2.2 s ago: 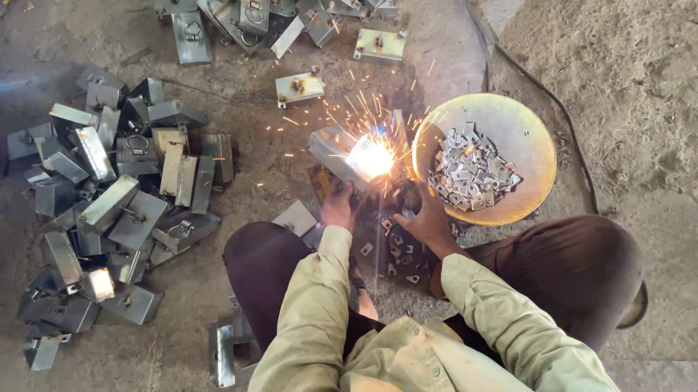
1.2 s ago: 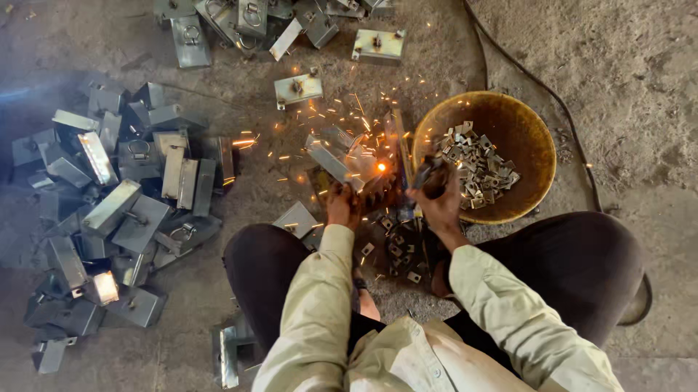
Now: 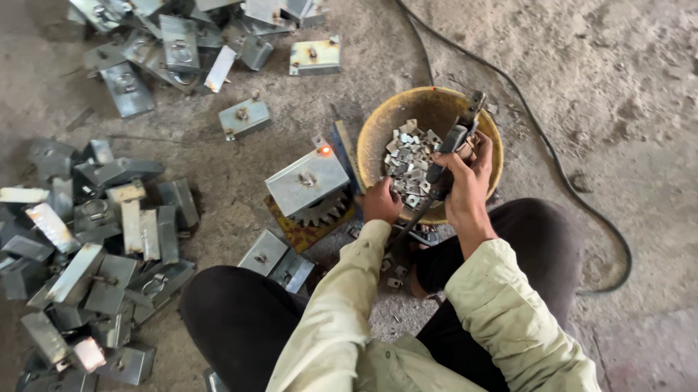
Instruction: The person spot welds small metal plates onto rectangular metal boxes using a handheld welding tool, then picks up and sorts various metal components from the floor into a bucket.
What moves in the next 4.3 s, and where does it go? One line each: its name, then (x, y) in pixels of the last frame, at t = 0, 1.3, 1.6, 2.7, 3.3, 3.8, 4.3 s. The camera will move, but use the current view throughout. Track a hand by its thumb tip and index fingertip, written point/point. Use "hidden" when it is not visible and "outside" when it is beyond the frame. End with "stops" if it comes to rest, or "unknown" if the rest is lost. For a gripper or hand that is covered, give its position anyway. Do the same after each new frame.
handheld welding electrode holder: (458, 136) (323, 234) (323, 234) (324, 238) (323, 240) (336, 221) (365, 208)
left hand: (395, 194)/(391, 183) (298, 224)/(298, 225) (296, 224)/(296, 225) (302, 225)/(301, 227) (306, 225)/(307, 228) (303, 222)/(302, 223) (270, 181)/(269, 183)
right hand: (441, 157)/(463, 128) (319, 257)/(328, 214) (319, 258)/(328, 214) (317, 262)/(328, 220) (317, 263)/(324, 222) (323, 245)/(339, 204) (346, 221)/(373, 188)

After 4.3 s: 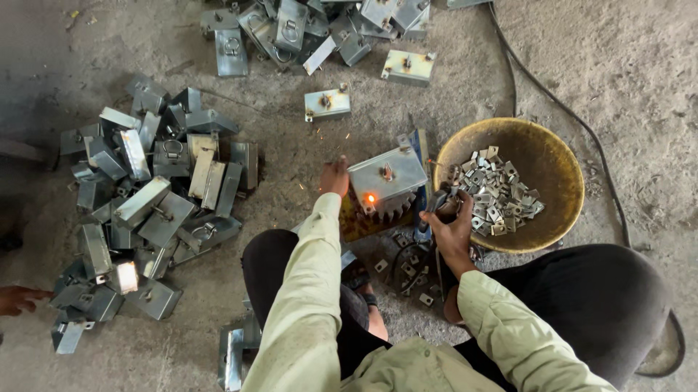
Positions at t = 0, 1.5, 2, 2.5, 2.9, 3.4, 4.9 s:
handheld welding electrode holder: (445, 204) (416, 207) (409, 211) (408, 209) (408, 208) (435, 192) (433, 200)
rectangular metal box: (387, 177) (353, 167) (358, 170) (353, 167) (349, 168) (352, 168) (345, 31)
left hand: (346, 158)/(342, 161) (356, 196)/(350, 187) (363, 203)/(356, 192) (366, 212)/(363, 200) (362, 201)/(364, 196) (354, 197)/(353, 193) (219, 228)/(203, 223)
right hand: (423, 211)/(457, 188) (403, 227)/(426, 191) (396, 227)/(412, 192) (398, 228)/(416, 193) (396, 228)/(415, 193) (414, 205)/(442, 180) (416, 214)/(439, 190)

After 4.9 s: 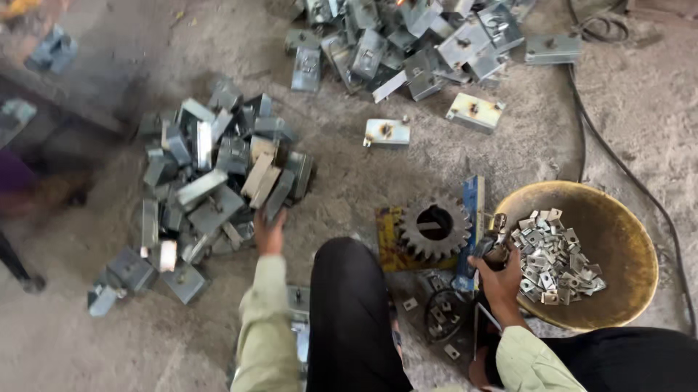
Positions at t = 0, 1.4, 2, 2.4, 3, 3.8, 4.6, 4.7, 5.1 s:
handheld welding electrode holder: (492, 246) (495, 234) (528, 234) (563, 238) outside outside (500, 234) (498, 235) (489, 235)
rectangular metal box: hidden (260, 262) (441, 175) (466, 203) stops
small metal plate with hole: hidden hidden hidden hidden hidden (527, 241) (430, 226) (432, 226) (419, 221)
left hand: (277, 206)/(263, 195) (262, 262)/(259, 259) (400, 169)/(405, 167) (419, 194)/(407, 179) (536, 259)/(549, 245) (528, 246)/(526, 236) (431, 233)/(424, 225) (430, 229)/(426, 223) (422, 221)/(420, 217)
right hand: (471, 254)/(501, 238) (475, 245)/(508, 224) (503, 240)/(540, 226) (542, 237)/(580, 227) (686, 258)/outside (693, 251)/outside (477, 244)/(510, 226) (472, 245)/(505, 225) (466, 246)/(502, 223)

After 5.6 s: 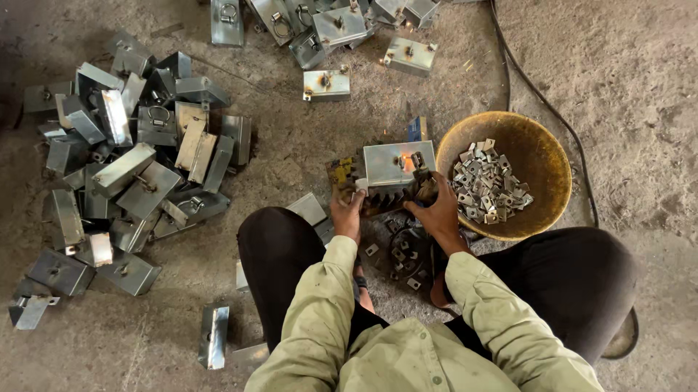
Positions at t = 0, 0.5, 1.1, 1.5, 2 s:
handheld welding electrode holder: (424, 185) (417, 195) (405, 207) (402, 207) (399, 208)
small metal plate with hole: (361, 186) (371, 187) (376, 189) (377, 190) hidden
left hand: (361, 189)/(357, 185) (372, 191)/(370, 196) stops
right hand: (406, 203)/(432, 172) (398, 212)/(426, 181) (392, 225)/(418, 194) (387, 227)/(412, 196) (384, 227)/(408, 196)

